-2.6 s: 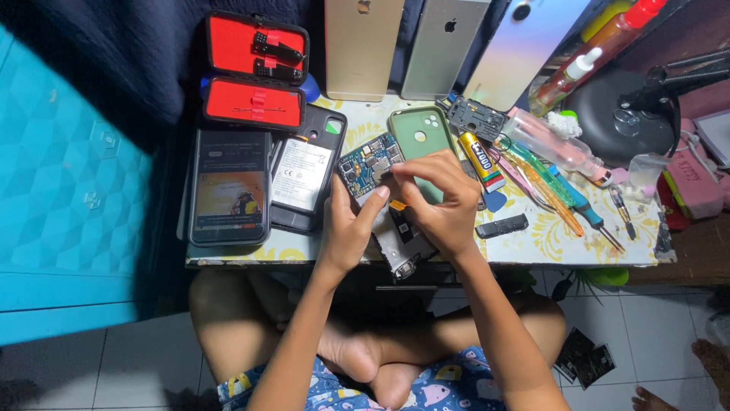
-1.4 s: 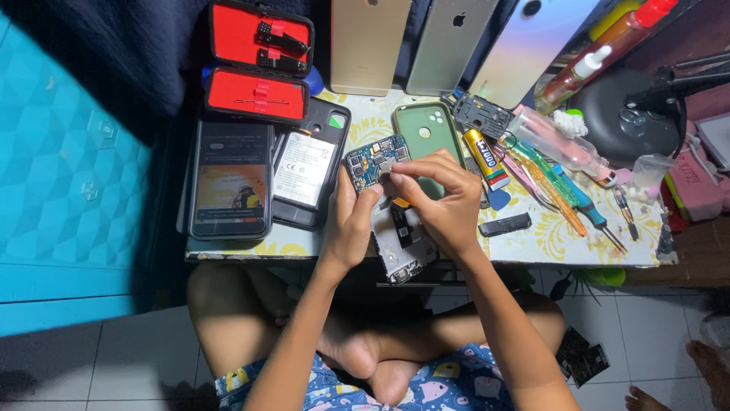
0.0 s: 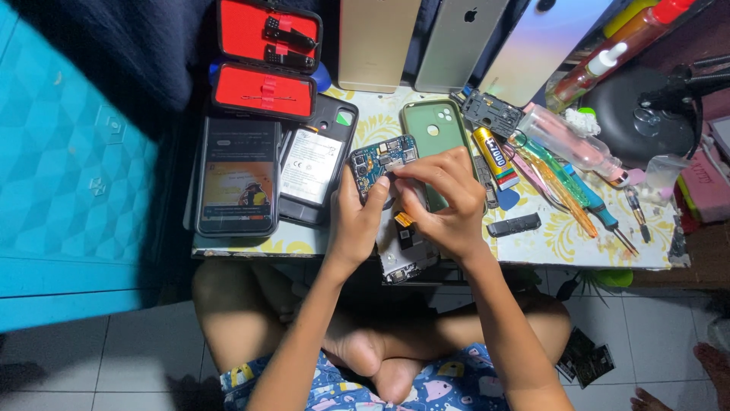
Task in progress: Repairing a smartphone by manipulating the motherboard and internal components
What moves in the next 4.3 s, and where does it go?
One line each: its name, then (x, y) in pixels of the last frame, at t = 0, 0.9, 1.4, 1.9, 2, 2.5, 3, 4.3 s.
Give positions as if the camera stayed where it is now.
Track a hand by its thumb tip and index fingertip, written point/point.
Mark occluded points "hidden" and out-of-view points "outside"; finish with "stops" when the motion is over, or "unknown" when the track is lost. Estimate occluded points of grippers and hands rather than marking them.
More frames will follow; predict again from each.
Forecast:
left hand: (385, 175)/(379, 160) (380, 174)/(371, 154) (380, 172)/(370, 152) (380, 172)/(369, 152) (381, 175)/(369, 152) (377, 172)/(369, 150) (385, 172)/(372, 146) (397, 184)/(386, 158)
right hand: (399, 178)/(396, 174) (407, 173)/(408, 161) (399, 178)/(402, 166) (402, 175)/(404, 169) (401, 175)/(405, 169) (399, 174)/(403, 162) (401, 174)/(397, 168) (410, 182)/(420, 139)

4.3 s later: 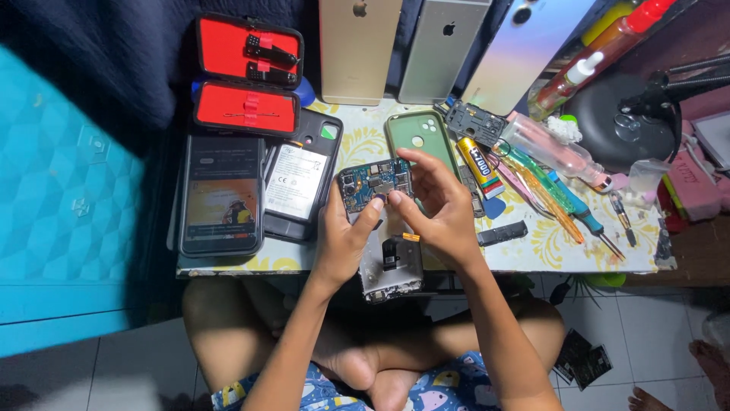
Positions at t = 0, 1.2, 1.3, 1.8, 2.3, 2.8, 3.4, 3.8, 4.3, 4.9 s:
opened smartphone with exposed motherboard: (383, 228) (385, 237) (384, 234) (387, 237) (388, 239) (385, 241) (385, 247) (389, 251) (383, 241) (383, 245)
left hand: (380, 197)/(368, 170) (381, 203)/(374, 178) (377, 201)/(370, 176) (387, 212)/(377, 185) (385, 206)/(377, 181) (380, 200)/(369, 170) (387, 205)/(380, 182) (387, 209)/(377, 181) stops
right hand: (393, 194)/(401, 151) (402, 197)/(397, 156) (401, 201)/(394, 150) (400, 204)/(401, 162) (397, 202)/(404, 152) (420, 198)/(414, 191) (403, 210)/(402, 211) (415, 212)/(413, 207) (396, 203)/(425, 161) (399, 202)/(417, 168)

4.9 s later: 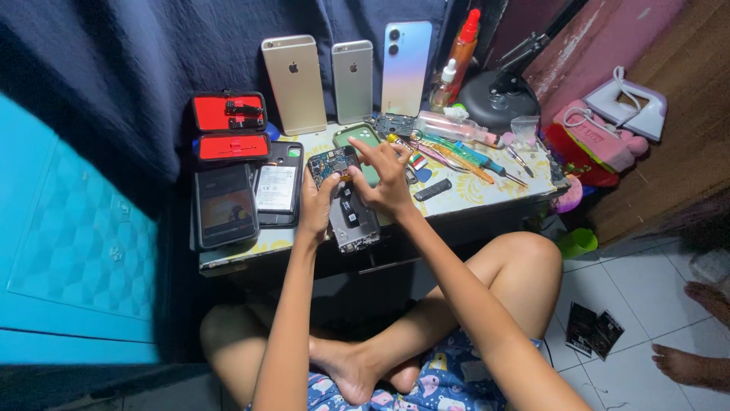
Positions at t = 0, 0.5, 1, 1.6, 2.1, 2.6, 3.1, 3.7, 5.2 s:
opened smartphone with exposed motherboard: (344, 199) (342, 201) (340, 200) (340, 198) (340, 199) (332, 189) stops
left hand: (340, 171)/(329, 152) (335, 171)/(325, 156) (333, 170)/(324, 158) (335, 172)/(326, 157) (332, 172)/(316, 153) (326, 168)/(309, 153) (326, 169)/(311, 156) (326, 170)/(312, 156) (323, 165)/(303, 152)
right hand: (349, 168)/(351, 139) (355, 169)/(353, 167) (352, 175)/(340, 177) (356, 169)/(341, 167) (367, 176)/(354, 162) (341, 164)/(341, 157) (343, 162)/(336, 162) stops

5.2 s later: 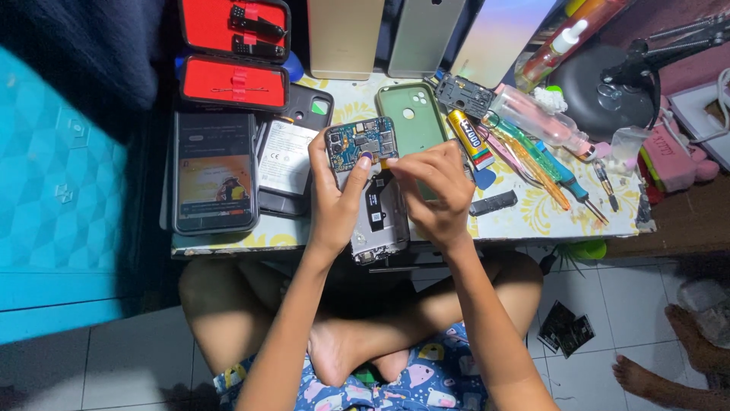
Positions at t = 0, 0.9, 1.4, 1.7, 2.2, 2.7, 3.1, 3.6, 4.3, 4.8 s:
left hand: (365, 157)/(338, 126) (356, 156)/(332, 127) (359, 157)/(337, 130) (358, 158)/(338, 131) (373, 166)/(344, 131) stops
right hand: (396, 166)/(388, 166) (395, 162)/(380, 166) (402, 168)/(380, 168) (400, 167)/(381, 170) (394, 167)/(380, 169) (391, 170)/(377, 174) (390, 170)/(378, 169) (398, 164)/(381, 174) (389, 174)/(379, 173) (382, 170)/(379, 170)

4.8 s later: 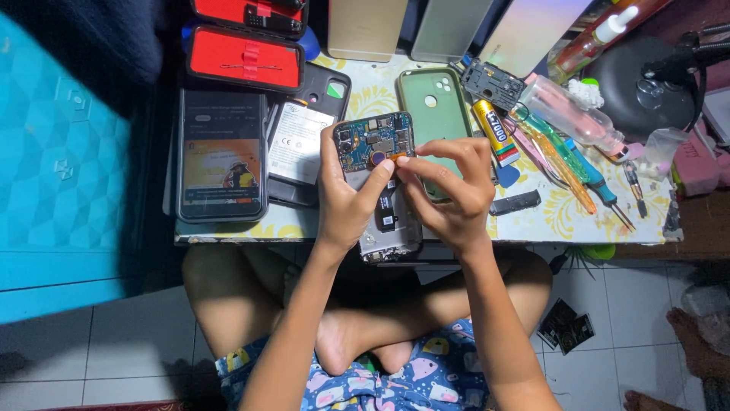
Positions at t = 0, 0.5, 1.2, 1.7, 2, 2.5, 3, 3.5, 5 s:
opened smartphone with exposed motherboard: (380, 187) (380, 187) (382, 187) (385, 188) (388, 191) (393, 196) stops
left hand: (389, 160)/(358, 127) (395, 164)/(360, 127) (396, 170)/(358, 125) (403, 172)/(366, 125) (403, 177)/(371, 129) (408, 186)/(381, 137) (405, 179)/(381, 151) (404, 178)/(382, 149) (401, 178)/(374, 138)
right hand: (403, 163)/(401, 163) (403, 165)/(408, 150) (406, 163)/(410, 156) (411, 161)/(428, 143) (415, 164)/(414, 147) (420, 171)/(423, 174) (414, 176)/(421, 182) (420, 175)/(428, 185) (416, 174)/(416, 174)

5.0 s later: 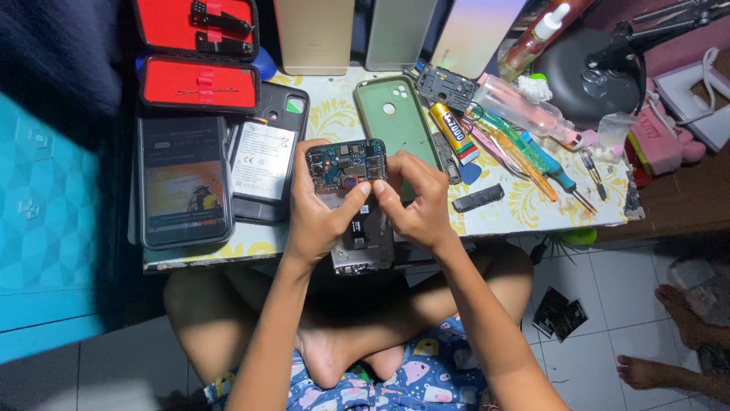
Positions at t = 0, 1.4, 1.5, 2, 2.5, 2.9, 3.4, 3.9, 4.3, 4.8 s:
blue precision screwdriver: (555, 172) (555, 172) (555, 172) (555, 172) (555, 172) (555, 172) (557, 169) (629, 163) outside (546, 219)
right hand: (376, 179)/(377, 179) (375, 180)/(381, 181) (376, 179)/(382, 182) (375, 183)/(382, 182) (385, 174)/(392, 165) (618, 193)/(604, 176) (566, 194)/(570, 174) (632, 190)/(634, 176) (698, 190)/(701, 189) (521, 172)/(539, 181)

